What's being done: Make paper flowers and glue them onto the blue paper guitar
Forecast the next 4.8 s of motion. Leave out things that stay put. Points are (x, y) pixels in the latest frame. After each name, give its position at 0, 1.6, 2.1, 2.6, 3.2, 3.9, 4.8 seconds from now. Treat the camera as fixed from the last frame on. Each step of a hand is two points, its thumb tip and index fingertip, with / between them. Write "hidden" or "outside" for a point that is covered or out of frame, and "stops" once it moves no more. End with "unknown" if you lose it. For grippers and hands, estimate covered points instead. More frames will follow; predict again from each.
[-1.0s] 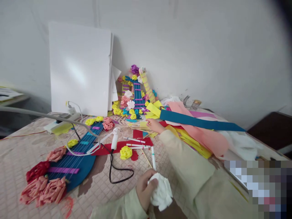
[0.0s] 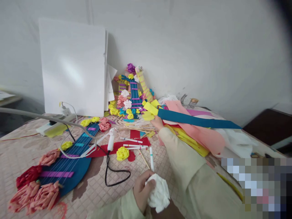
white paper flower: (158, 193) (158, 190) (158, 191) (158, 196) (158, 206) (158, 197) (157, 196)
thin wooden skewer: hidden (138, 140) (138, 140) (138, 140) (137, 139) (136, 140) (135, 129)
left hand: (155, 179)/(155, 185) (155, 178)/(157, 177) (155, 178)/(156, 181) unknown

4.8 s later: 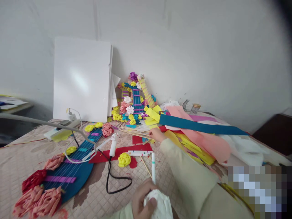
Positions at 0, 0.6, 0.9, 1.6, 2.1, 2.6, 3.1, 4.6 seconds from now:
white paper flower: (158, 205) (159, 195) (159, 193) outside (169, 218) stops
white marker with teal band: (154, 168) (151, 165) (171, 161) (162, 152) (143, 151) (146, 150) stops
white marker with pink tip and band: (138, 152) (138, 152) (138, 152) (138, 152) (138, 152) (158, 143) (147, 149) (149, 143)
left hand: (154, 200)/(159, 200) (154, 181)/(157, 182) (155, 182)/(159, 180) (172, 208)/(170, 211) (169, 205)/(169, 207) stops
right hand: (148, 135)/(148, 133) (151, 165)/(151, 174) (167, 152)/(164, 160) (163, 155)/(158, 150) (143, 155)/(142, 153) (162, 145)/(158, 146) (150, 153)/(152, 154) (153, 148)/(153, 144)

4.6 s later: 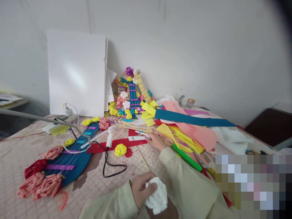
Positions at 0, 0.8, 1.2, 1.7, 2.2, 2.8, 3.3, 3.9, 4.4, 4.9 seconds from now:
white paper flower: (156, 195) (157, 194) (155, 189) (155, 190) (156, 192) (150, 173) (151, 160) (163, 146) (145, 159) (147, 165)
white marker with pink tip and band: (143, 134) (156, 127) (157, 127) (157, 129) (158, 130) (172, 145) (168, 160) (182, 151) (174, 167) (174, 169)
left hand: (157, 184)/(157, 188) (157, 183)/(157, 187) (155, 178)/(154, 181) (155, 179)/(155, 183) (156, 180)/(156, 185) (147, 164)/(150, 164) (152, 169)/(151, 162) (146, 182)/(145, 211) (150, 167)/(148, 165) (151, 171)/(149, 165)
right hand: (148, 140)/(148, 136) (155, 133)/(151, 131) (156, 132)/(154, 134) (156, 132)/(154, 134) (158, 130)/(156, 131) (165, 143)/(165, 142) (156, 159)/(157, 153) (171, 146)/(172, 141) (166, 157)/(164, 150) (167, 165)/(164, 161)

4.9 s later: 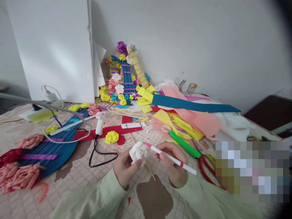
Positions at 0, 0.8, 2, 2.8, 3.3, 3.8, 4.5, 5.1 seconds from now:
white paper flower: (139, 153) (136, 153) (137, 152) (139, 146) (139, 149) stops
white marker with pink tip and band: (170, 158) (164, 159) (168, 152) (172, 151) (172, 153) (166, 158) (169, 151) (169, 155)
left hand: (143, 160)/(141, 153) (142, 158)/(141, 158) (138, 153)/(139, 155) (140, 155)/(138, 146) (140, 155)/(138, 147) (140, 155)/(138, 145) (139, 152)/(136, 145) (137, 150)/(132, 140)
right hand: (162, 153)/(158, 149) (155, 159)/(152, 155) (162, 149)/(157, 141) (164, 144)/(160, 137) (166, 150)/(161, 147) (160, 156)/(155, 153) (165, 148)/(160, 148) (163, 153)/(159, 149)

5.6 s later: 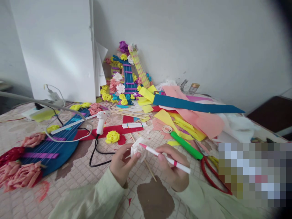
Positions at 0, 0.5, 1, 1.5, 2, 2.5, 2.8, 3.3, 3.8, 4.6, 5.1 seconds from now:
white paper flower: (138, 150) (138, 148) (138, 150) (136, 151) (137, 148) (135, 150) (135, 149) (136, 150) (135, 150) (132, 152) (131, 150)
white marker with pink tip and band: (165, 158) (168, 158) (169, 155) (173, 154) (171, 153) (163, 165) (165, 159) (162, 161) (167, 155) (166, 159) (166, 162)
left hand: (140, 153)/(138, 149) (140, 155)/(139, 149) (140, 156)/(139, 151) (135, 149)/(135, 147) (140, 153)/(133, 144) (140, 155)/(136, 149) (140, 155)/(135, 147) (140, 157)/(136, 149) (139, 157)/(135, 149) (139, 155)/(135, 148) (139, 154)/(135, 147)
right hand: (160, 158)/(157, 154) (163, 157)/(159, 154) (163, 153)/(160, 150) (170, 152)/(166, 150) (168, 151)/(164, 148) (157, 163)/(152, 158) (160, 159)/(156, 156) (158, 162)/(153, 156) (162, 153)/(159, 151) (160, 158)/(156, 155) (161, 162)/(156, 158)

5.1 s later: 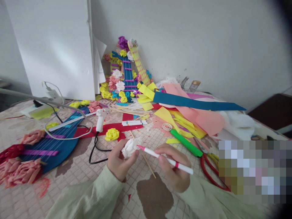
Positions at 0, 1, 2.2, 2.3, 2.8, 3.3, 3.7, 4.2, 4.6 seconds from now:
white paper flower: (130, 148) (134, 148) (134, 150) (134, 150) (133, 152) (134, 150) (136, 148) (136, 145) (136, 144)
white marker with pink tip and band: (165, 159) (169, 155) (163, 153) (165, 153) (162, 155) (164, 150) (173, 146) (169, 155) (167, 155)
left hand: (138, 151)/(134, 144) (138, 149)/(135, 143) (140, 155)/(134, 145) (140, 154)/(134, 146) (139, 155)/(135, 146) (140, 155)/(134, 145) (136, 147)/(135, 143) (132, 145)/(133, 142) (130, 144)/(132, 141)
right hand: (160, 159)/(155, 156) (165, 153)/(160, 150) (159, 153)/(155, 151) (160, 152)/(156, 150) (159, 156)/(154, 153) (160, 149)/(156, 147) (170, 144)/(166, 142) (164, 153)/(160, 152) (162, 153)/(159, 154)

